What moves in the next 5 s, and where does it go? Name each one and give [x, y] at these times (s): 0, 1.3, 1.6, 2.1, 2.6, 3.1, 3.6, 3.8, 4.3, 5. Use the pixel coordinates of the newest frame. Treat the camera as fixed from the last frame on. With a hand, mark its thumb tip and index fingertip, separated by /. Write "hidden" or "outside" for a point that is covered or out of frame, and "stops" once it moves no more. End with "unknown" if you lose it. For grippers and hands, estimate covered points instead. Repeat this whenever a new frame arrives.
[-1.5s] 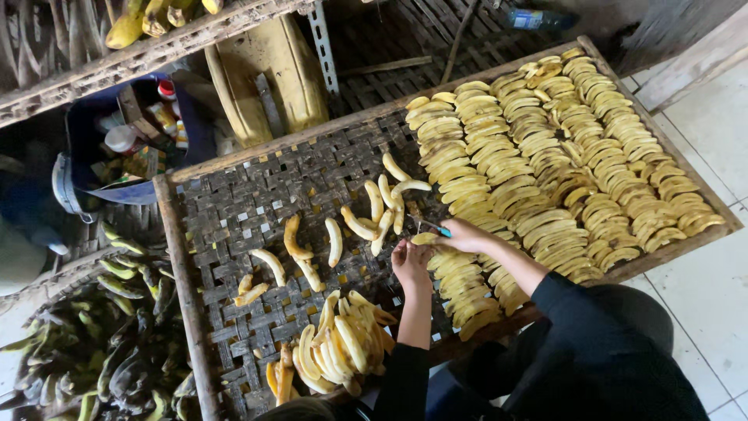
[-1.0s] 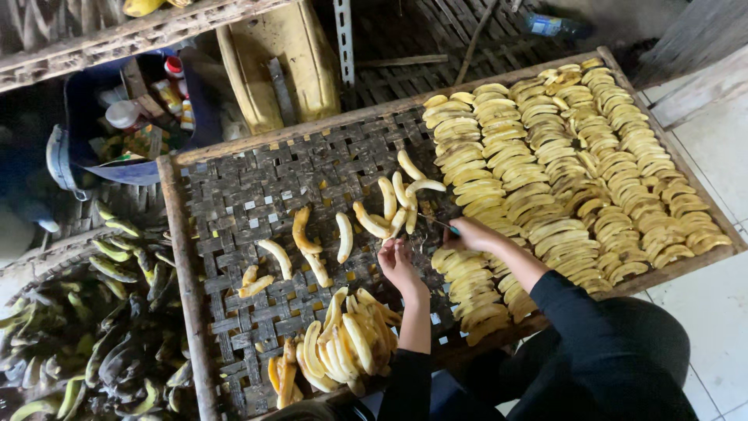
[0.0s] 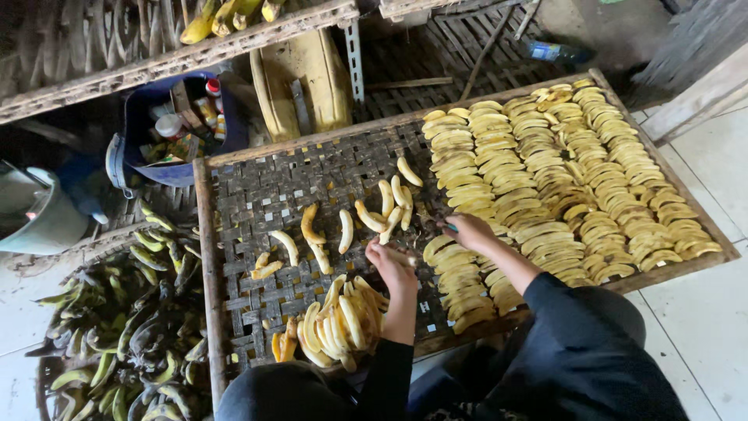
small knife with teal handle: [443, 223] [406, 294] [405, 290] [437, 247] [461, 215] [434, 219] [438, 223] [439, 222] [432, 212] [394, 188]
peeled banana: [397, 256] [369, 268] [391, 275] [413, 276] [418, 256] [410, 249] [403, 247] [408, 242] [426, 228] [426, 228]
left hand: [374, 245]/[378, 239] [329, 258]/[343, 252] [351, 256]/[361, 249] [378, 243]/[393, 238] [396, 228]/[415, 214] [412, 229]/[419, 218] [382, 234]/[394, 228] [391, 233]/[398, 225] [400, 236]/[397, 230] [377, 235]/[375, 232]
right hand: [433, 231]/[436, 226] [424, 299]/[408, 273] [424, 294]/[410, 268] [423, 270]/[406, 246] [465, 220]/[438, 187] [437, 229]/[425, 217] [431, 236]/[433, 231] [428, 230]/[430, 226] [425, 225]/[426, 222] [375, 188]/[394, 173]

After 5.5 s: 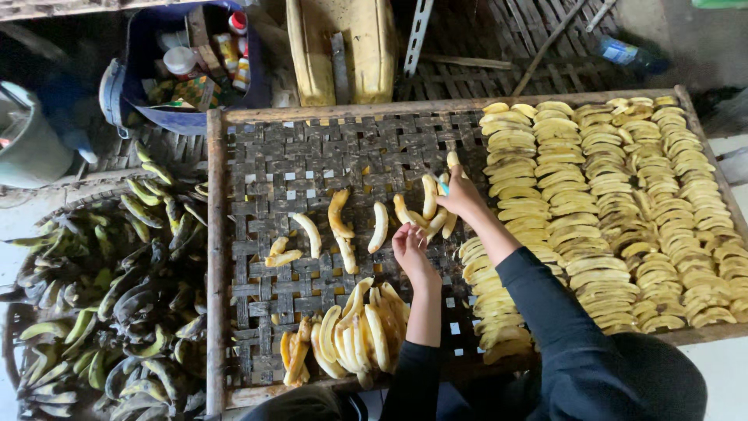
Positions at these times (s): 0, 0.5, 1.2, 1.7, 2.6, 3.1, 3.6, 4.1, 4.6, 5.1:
small knife with teal handle: [439, 184] [467, 248] [449, 288] [468, 262] [496, 221] [486, 213] [483, 214] [481, 199] [470, 196] [470, 202]
peeled banana: [444, 189] [426, 236] [425, 254] [446, 261] [468, 257] [447, 256] [441, 253] [479, 212] [473, 223] [473, 223]
left hand: [409, 228]/[408, 226] [405, 224]/[402, 210] [384, 233]/[402, 232] [411, 231]/[426, 230] [444, 223]/[466, 214] [426, 237]/[437, 227] [412, 233]/[418, 228] [429, 230]/[421, 220] [413, 235]/[409, 232] [398, 233]/[395, 229]
right hand: [431, 195]/[448, 161] [461, 264]/[466, 249] [467, 298]/[454, 269] [472, 284]/[459, 258] [496, 227]/[495, 194] [478, 223]/[473, 214] [472, 228]/[475, 220] [467, 211]/[469, 205] [455, 206]/[466, 199] [440, 197]/[448, 205]

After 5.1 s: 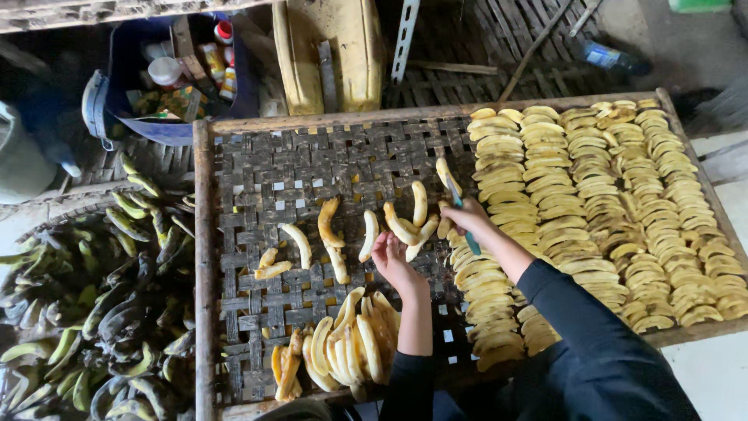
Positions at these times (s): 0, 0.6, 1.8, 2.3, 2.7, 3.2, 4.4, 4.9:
small knife with teal handle: [459, 208] [459, 177] [423, 289] hidden hidden hidden [449, 204] [458, 190]
slim brownish peeled banana: [445, 223] [391, 268] hidden [379, 253] stops
peeled banana: [446, 175] [447, 174] [388, 260] [416, 264] [443, 272] [440, 248] [431, 219] [456, 206]
left hand: [388, 241]/[386, 236] [360, 242]/[358, 232] [344, 251]/[361, 239] [380, 241]/[395, 236] [414, 238]/[432, 233] [421, 220]/[439, 203] [423, 216]/[420, 202] [434, 245]/[426, 224]
right hand: [430, 204]/[438, 211] [443, 186]/[456, 181] [438, 300]/[419, 272] [447, 283]/[429, 257] [458, 263]/[439, 235] [463, 237]/[456, 200] [436, 226]/[432, 216] [451, 199]/[453, 195]

